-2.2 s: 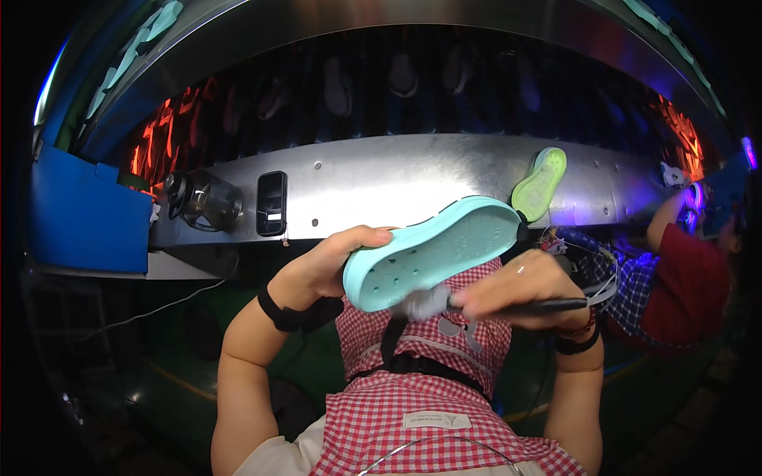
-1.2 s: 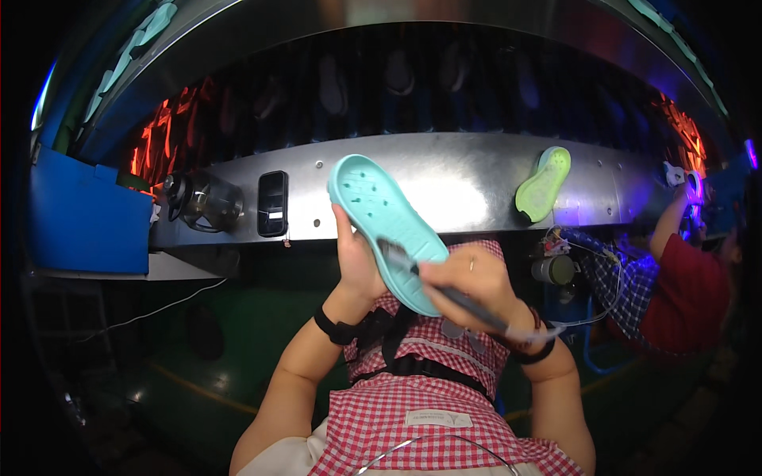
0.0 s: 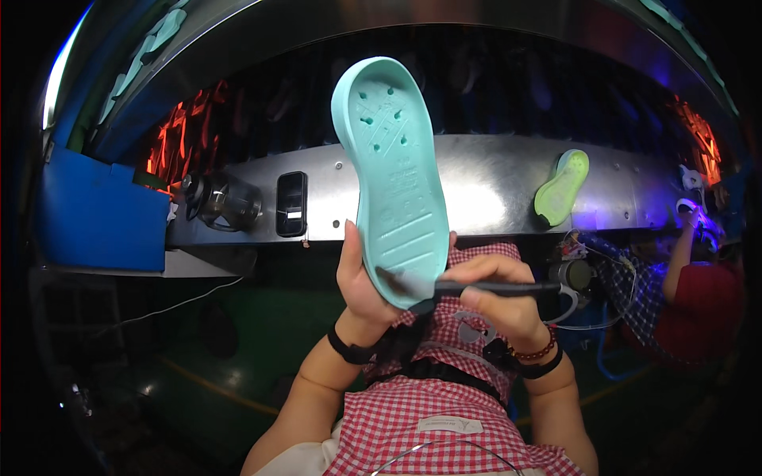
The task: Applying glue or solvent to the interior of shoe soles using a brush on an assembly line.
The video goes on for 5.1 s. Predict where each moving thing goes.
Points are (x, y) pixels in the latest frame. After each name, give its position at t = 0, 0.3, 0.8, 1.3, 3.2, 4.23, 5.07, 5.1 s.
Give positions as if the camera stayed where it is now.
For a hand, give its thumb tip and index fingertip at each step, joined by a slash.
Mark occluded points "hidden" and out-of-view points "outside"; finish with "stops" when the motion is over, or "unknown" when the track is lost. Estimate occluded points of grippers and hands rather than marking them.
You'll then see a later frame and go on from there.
black-handled glue brush: (467, 289) (464, 304) (471, 322) (478, 319) (510, 229) (523, 249) (472, 293) (469, 297)
turquoise shoe sole: (395, 184) (394, 172) (411, 163) (465, 256) outside (189, 6) stops
turquoise shoe sole: hidden hidden hidden hidden outside (310, 194) (398, 230) (396, 231)
left hand: (337, 219)/(414, 191) (333, 211)/(403, 179) (345, 187)/(400, 173) (428, 230)/(456, 241) (154, 42)/(190, 13) (262, 194)/(335, 166) (347, 214)/(402, 201) (343, 213)/(399, 200)
right hand: (464, 298)/(457, 280) (460, 315)/(452, 296) (462, 340)/(458, 323) (488, 326)/(473, 322) (519, 232)/(510, 217) (525, 257)/(526, 236) (451, 298)/(442, 282) (459, 307)/(448, 292)

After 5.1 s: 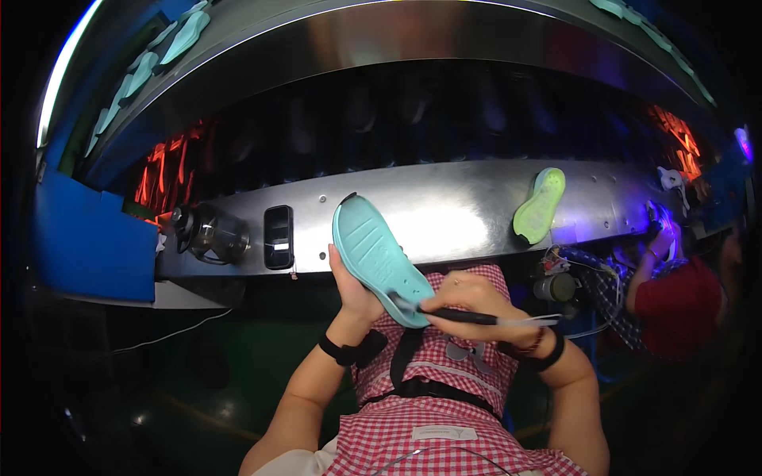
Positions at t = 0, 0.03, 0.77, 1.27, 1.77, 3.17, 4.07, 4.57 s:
black-handled glue brush: (455, 314) (453, 317) (466, 313) (465, 318) (458, 319) (496, 324) (451, 344) (463, 319)
turquoise shoe sole: (381, 259) (380, 261) (371, 256) (340, 247) (391, 213) (380, 267) (374, 267) (351, 246)
left hand: (332, 246)/(383, 232) (329, 245)/(381, 231) (308, 246)/(379, 217) (261, 254)/(335, 200) (335, 255)/(396, 234) (325, 248)/(378, 237) (301, 252)/(373, 220) (267, 244)/(343, 201)
right hand: (436, 319)/(426, 306) (444, 328)/(432, 314) (450, 323)/(438, 307) (456, 332)/(447, 315) (449, 337)/(439, 318) (485, 335)/(479, 315) (439, 342)/(427, 324) (458, 332)/(448, 314)

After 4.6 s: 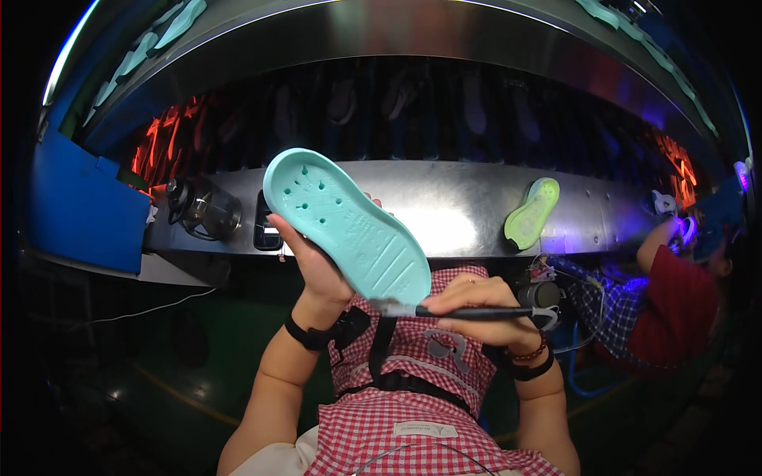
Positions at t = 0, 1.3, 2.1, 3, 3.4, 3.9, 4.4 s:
black-handled glue brush: (452, 312) (448, 334) (465, 324) (474, 246) (502, 248) (504, 245) (512, 249)
turquoise shoe sole: (348, 228) (404, 188) (411, 283) (413, 242) (280, 62) outside outside
left hand: (264, 218)/(344, 184) (343, 206)/(397, 197) (385, 262)/(406, 272) (382, 239)/(408, 235) (218, 86)/(284, 62) outside outside
right hand: (446, 325)/(437, 305) (446, 339)/(441, 324) (462, 331)/(442, 326) (462, 239)/(465, 224) (511, 257)/(502, 243) (510, 245)/(504, 234) (508, 251)/(510, 241)

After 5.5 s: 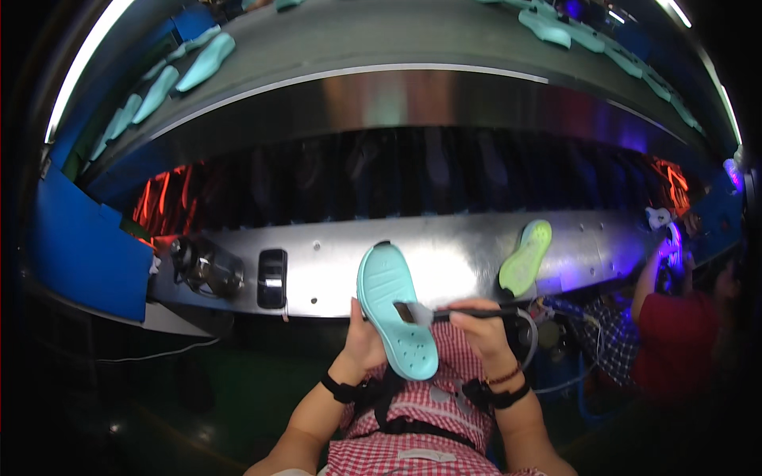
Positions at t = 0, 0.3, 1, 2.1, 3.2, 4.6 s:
black-handled glue brush: (458, 313) (443, 282) (436, 315) (462, 335) (455, 363) (442, 319)
turquoise shoe sole: (395, 311) (405, 320) (404, 318) (338, 283) (436, 323) (384, 306)
left hand: (352, 300)/(405, 298) (361, 297)/(410, 291) (350, 292)/(403, 280) (265, 290)/(332, 241) (405, 309)/(430, 309) (323, 277)/(385, 265)
right hand: (455, 318)/(450, 305) (435, 286)/(432, 274) (421, 322)/(415, 307) (444, 365)/(438, 347) (459, 377)/(444, 370) (428, 327)/(424, 313)

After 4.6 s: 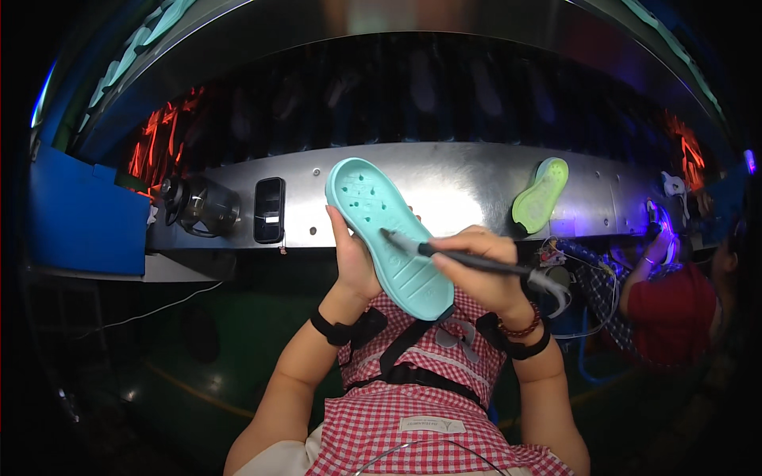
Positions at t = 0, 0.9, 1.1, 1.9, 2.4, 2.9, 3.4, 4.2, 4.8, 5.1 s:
black-handled glue brush: (455, 255) (465, 305) (456, 272) (458, 282) (465, 318) (483, 330) (503, 296) (531, 238) (529, 231) (522, 222)
turquoise shoe sole: (389, 238) (328, 215) (344, 191) (379, 162) (429, 187) (430, 269) (405, 252) (315, 99) outside outside
left hand: (320, 207)/(391, 192) (239, 215)/(319, 156) (268, 209)/(349, 165) (306, 210)/(374, 179) (350, 191)/(403, 187) (410, 245)/(430, 257) (386, 238)/(404, 245) (235, 122)/(308, 98) outside outside
right hand: (438, 264)/(434, 248) (455, 316)/(446, 301) (462, 282)/(451, 264) (443, 302)/(432, 283) (464, 340)/(455, 325) (480, 335)/(460, 336) (498, 305)/(481, 297) (531, 252)/(525, 234) (532, 232)/(528, 219) (521, 228)/(522, 215)

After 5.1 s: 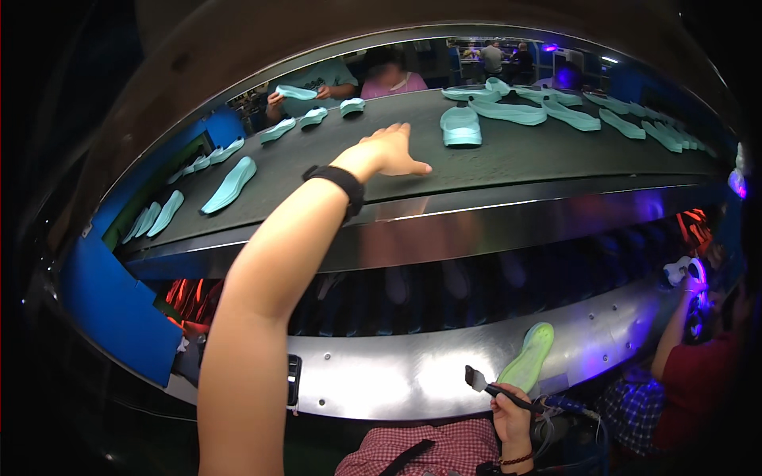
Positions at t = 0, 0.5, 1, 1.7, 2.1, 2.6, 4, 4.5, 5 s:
black-handled glue brush: (500, 392) (507, 401) (517, 395) (470, 416) (446, 415) (437, 397) (422, 449) (430, 439) (419, 466)
turquoise shoe sole: (461, 126) (459, 125) (331, 227) (395, 416) (401, 414) (396, 415) (349, 398) (343, 387) (417, 411)
left hand: (425, 171)/(403, 124) (459, 160)/(443, 137) (277, 240)/(283, 228) (359, 395)/(410, 398) (366, 392)/(411, 392) (358, 392)/(404, 389) (298, 394)/(352, 369) (291, 391)/(352, 367) (381, 410)/(412, 414)
right hand: (499, 397)/(501, 386) (506, 403)/(507, 394) (516, 396)/(519, 385) (473, 418)/(471, 405) (445, 419)/(441, 408) (434, 398)/(431, 388) (415, 458)/(407, 446) (429, 446)/(422, 434) outside/(406, 466)

